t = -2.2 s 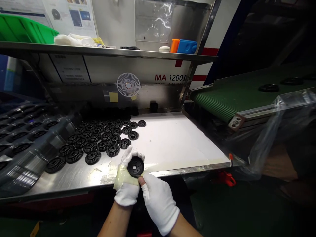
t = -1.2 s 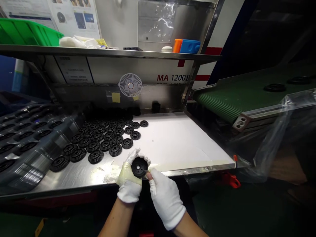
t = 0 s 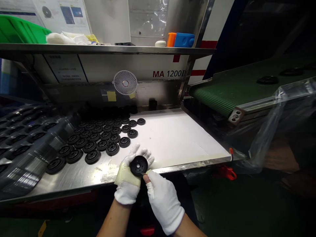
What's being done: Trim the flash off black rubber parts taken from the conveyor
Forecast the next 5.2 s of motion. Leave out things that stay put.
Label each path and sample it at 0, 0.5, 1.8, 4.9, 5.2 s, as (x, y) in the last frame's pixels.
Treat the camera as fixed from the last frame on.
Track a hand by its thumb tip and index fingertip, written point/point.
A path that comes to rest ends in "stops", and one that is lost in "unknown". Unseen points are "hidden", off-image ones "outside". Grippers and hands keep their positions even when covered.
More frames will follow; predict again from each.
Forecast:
black rubber disc: (139, 166) (139, 165) (147, 166) hidden hidden
black rubber disc: hidden hidden hidden (240, 67) (267, 52)
black rubber disc: hidden hidden hidden (290, 50) (299, 37)
white utility knife: (145, 174) (146, 174) (166, 181) hidden hidden
left hand: (136, 155)/(137, 146) (137, 154)/(136, 147) (145, 156)/(145, 146) (243, 59)/(234, 67) (262, 49)/(261, 55)
right hand: (148, 176)/(148, 184) (149, 176)/(149, 187) (172, 186)/(168, 189) (288, 53)/(286, 54) (273, 52)/(263, 45)

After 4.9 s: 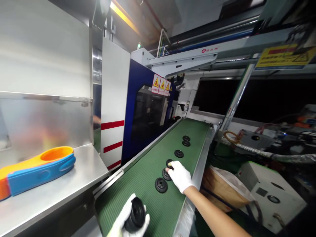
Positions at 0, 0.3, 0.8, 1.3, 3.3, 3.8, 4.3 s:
black rubber disc: (135, 215) (152, 200) (149, 197) (146, 196) hidden hidden hidden
black rubber disc: (167, 174) (168, 173) (171, 164) (174, 156) hidden hidden hidden
left hand: (135, 202)/(133, 196) (148, 186)/(150, 183) (149, 180)/(148, 182) (146, 178)/(145, 180) unknown
right hand: (167, 172)/(166, 168) (156, 219)/(147, 191) unknown

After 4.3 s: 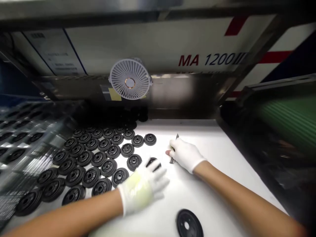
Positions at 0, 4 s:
left hand: (157, 185)/(158, 176) outside
right hand: (170, 149)/(173, 150) (98, 175)/(105, 173)

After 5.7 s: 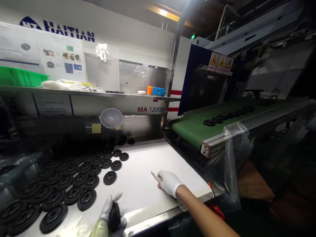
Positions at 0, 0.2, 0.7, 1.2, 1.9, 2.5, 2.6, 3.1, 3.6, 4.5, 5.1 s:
black rubber disc: (115, 217) (106, 221) (120, 214) (111, 212) (114, 216) (113, 211) (114, 212) (118, 209) (119, 210) (122, 208) (126, 203)
white utility knife: (158, 179) (156, 176) (130, 195) (126, 209) (127, 214) (124, 219) (127, 212) (129, 211) (130, 212) (129, 219) (142, 207)
left hand: (116, 193)/(122, 193) (108, 204)/(107, 209) (121, 201)/(120, 192) (113, 194)/(114, 193) (114, 201)/(116, 187) (112, 198)/(116, 185) (111, 197)/(115, 186) (116, 194)/(120, 185) (117, 196)/(120, 185) (121, 195)/(123, 183) (125, 188)/(125, 184)
right hand: (160, 185)/(158, 179) (157, 181)/(156, 184) (129, 204)/(127, 201) (130, 210)/(129, 217) (129, 215)/(128, 223) (126, 220)/(125, 229) (129, 216)/(128, 223) (131, 216)/(130, 222) (133, 216)/(131, 221) (132, 223)/(130, 232) (142, 210)/(141, 224)

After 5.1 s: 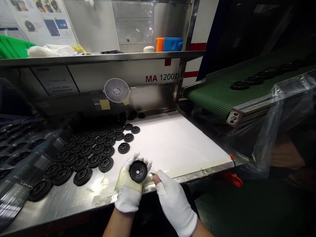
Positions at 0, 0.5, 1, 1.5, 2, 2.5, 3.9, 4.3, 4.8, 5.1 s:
black rubber disc: (138, 171) (156, 160) (163, 163) (144, 170) (141, 187) (138, 192) (138, 192) (139, 191) (138, 186) (143, 187)
white utility knife: (155, 174) (177, 181) (228, 182) (200, 162) (189, 174) (177, 189) (175, 188) (176, 188) (178, 177) (176, 182)
left hand: (137, 158)/(137, 155) (150, 150)/(150, 144) (157, 147)/(160, 145) (139, 153)/(143, 151) (134, 166)/(146, 171) (128, 177)/(140, 176) (130, 173)/(142, 177) (130, 172)/(142, 176) (142, 179)/(143, 173) (145, 187)/(141, 178)
right hand: (156, 177)/(155, 188) (180, 186)/(174, 187) (229, 169)/(217, 159) (178, 147)/(168, 141) unknown

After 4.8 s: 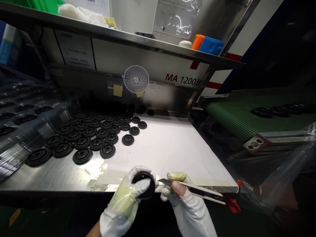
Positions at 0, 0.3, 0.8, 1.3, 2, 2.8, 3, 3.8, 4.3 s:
black rubber disc: (144, 185) (147, 186) (148, 189) (148, 191) (152, 196) (157, 197) (155, 197) (152, 192) (150, 197)
white utility knife: (194, 190) (187, 194) (188, 198) (187, 197) (191, 198) (207, 213) (207, 219) (202, 206) (207, 195)
left hand: (150, 179)/(150, 173) (150, 187)/(146, 177) (151, 189)/(147, 178) (151, 190)/(150, 182) (159, 202)/(161, 191) (159, 196)/(159, 188) (160, 193)/(157, 189) (160, 194)/(155, 186) (159, 195)/(155, 189)
right hand: (174, 179)/(172, 177) (165, 182)/(161, 186) (166, 186)/(161, 189) (167, 190)/(162, 192) (173, 194)/(166, 196) (179, 194)/(174, 198) (174, 198)/(171, 202) (181, 197)/(179, 196) (190, 189)/(188, 182)

